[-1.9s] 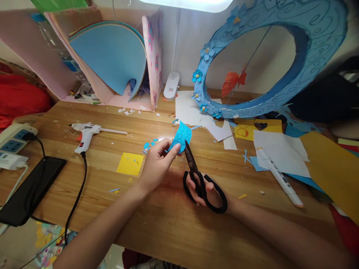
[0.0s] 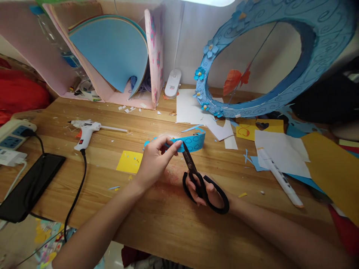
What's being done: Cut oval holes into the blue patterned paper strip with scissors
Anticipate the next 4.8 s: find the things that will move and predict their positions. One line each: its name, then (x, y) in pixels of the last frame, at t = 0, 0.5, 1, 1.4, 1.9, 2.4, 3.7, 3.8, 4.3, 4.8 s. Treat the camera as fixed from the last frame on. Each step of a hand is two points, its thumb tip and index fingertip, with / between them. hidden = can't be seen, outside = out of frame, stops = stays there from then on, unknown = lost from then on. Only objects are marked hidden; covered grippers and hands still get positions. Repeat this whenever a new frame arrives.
blue patterned paper strip: (191, 142) (192, 142) (194, 146) (194, 147) (194, 148) (195, 151) (194, 147) stops
left hand: (182, 142)/(176, 152) (189, 150)/(182, 155) (189, 151)/(180, 158) (188, 149)/(181, 154) (185, 147)/(180, 149) (187, 149)/(182, 153) (184, 146)/(180, 151) (184, 146)/(180, 151) (178, 142)/(175, 149) (182, 158)/(190, 149)

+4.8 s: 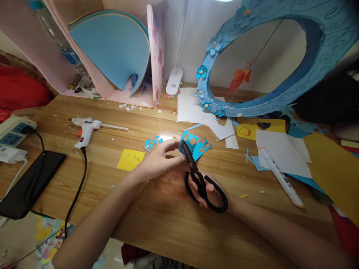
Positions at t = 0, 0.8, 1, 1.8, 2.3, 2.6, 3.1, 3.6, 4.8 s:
black scissors: (199, 180) (200, 177) (201, 177) (200, 179) (203, 175) (204, 173) (200, 178) stops
blue patterned paper strip: (195, 146) (182, 147) (182, 147) (178, 145) (182, 137) (183, 133) (180, 136) (182, 137) (184, 135)
left hand: (184, 156)/(191, 148) (184, 146)/(181, 153) (185, 148)/(183, 154) (180, 142)/(173, 152) (186, 149)/(181, 160) (192, 149)/(190, 148) (189, 145)/(183, 151) (193, 147)/(186, 153) (187, 145)/(181, 151)
right hand: (210, 186)/(194, 190) (216, 179)/(191, 185) (216, 180)/(192, 185) (212, 185)/(194, 188) (214, 178)/(195, 183) (215, 175)/(195, 181) (215, 186)/(191, 186) (220, 186)/(192, 187) (217, 186)/(194, 189)

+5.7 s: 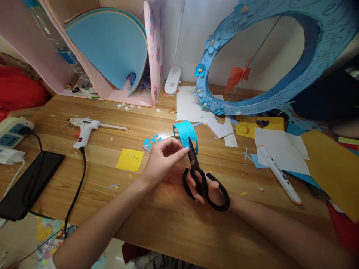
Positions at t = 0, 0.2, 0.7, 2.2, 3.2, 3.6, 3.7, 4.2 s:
blue patterned paper strip: (186, 133) (187, 133) (191, 136) (198, 157) (198, 156) (204, 162) stops
small blue paper oval: hidden hidden hidden hidden hidden (183, 148) (182, 148) (169, 145)
left hand: (191, 149)/(182, 154) (189, 148)/(182, 152) (184, 145)/(180, 150) (182, 141)/(178, 147) (183, 144)/(180, 149) (185, 147)/(179, 152) (185, 147)/(179, 153) (168, 146)/(171, 130)

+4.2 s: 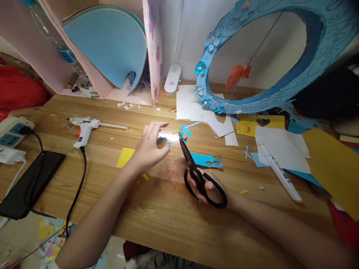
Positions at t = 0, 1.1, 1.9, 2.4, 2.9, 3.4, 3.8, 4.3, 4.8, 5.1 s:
blue patterned paper strip: (204, 160) (181, 134) (186, 128) (176, 128) (178, 135) (179, 132) (181, 139) stops
left hand: (168, 145)/(171, 129) (176, 134)/(172, 135) (179, 135)/(179, 140) (177, 135)/(172, 138) (183, 140)/(174, 145) (185, 143)/(173, 148) (185, 143)/(173, 148) (182, 139)/(175, 145) (185, 143)/(175, 147) (183, 141)/(174, 144)
right hand: (211, 186)/(193, 188) (211, 175)/(187, 184) (211, 168)/(187, 180) (208, 173)/(185, 184) (208, 173)/(189, 183) (219, 179)/(189, 184) (215, 180)/(192, 184) (212, 181)/(191, 184) stops

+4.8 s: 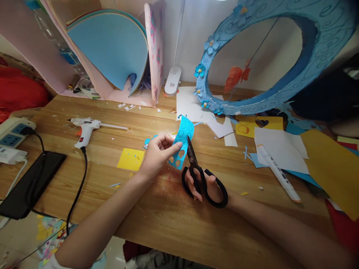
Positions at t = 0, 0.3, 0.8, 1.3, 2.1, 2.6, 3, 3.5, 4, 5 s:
blue patterned paper strip: (182, 140) (182, 139) (185, 138) (187, 136) (191, 140) (196, 147) (197, 151) (196, 150) (196, 150) (191, 143)
left hand: (185, 144)/(175, 147) (183, 141)/(175, 145) (180, 136)/(172, 138) (188, 145)/(180, 146) (188, 147)/(177, 146) (187, 146)/(181, 145) (185, 145)/(179, 149) (186, 143)/(179, 148) (187, 147)/(180, 152) (184, 142)/(179, 150)

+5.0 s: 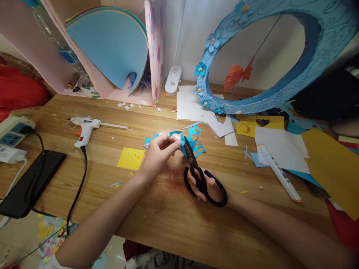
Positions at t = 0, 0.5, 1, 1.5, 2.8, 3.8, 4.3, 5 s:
small blue paper cutout: hidden hidden hidden (186, 146) (183, 142) (184, 140) (184, 141) (181, 140)
left hand: (184, 142)/(179, 149) (189, 148)/(182, 152) (187, 144)/(181, 151) (189, 145)/(183, 149) (187, 146)/(179, 152) (189, 146)/(180, 152) (189, 146)/(181, 152) (187, 143)/(179, 150)
right hand: (212, 180)/(192, 184) (216, 176)/(189, 184) (214, 177)/(192, 185) (215, 177)/(192, 185) (216, 180)/(193, 186) (219, 179)/(189, 187) (218, 181)/(192, 186) (213, 180)/(194, 185)

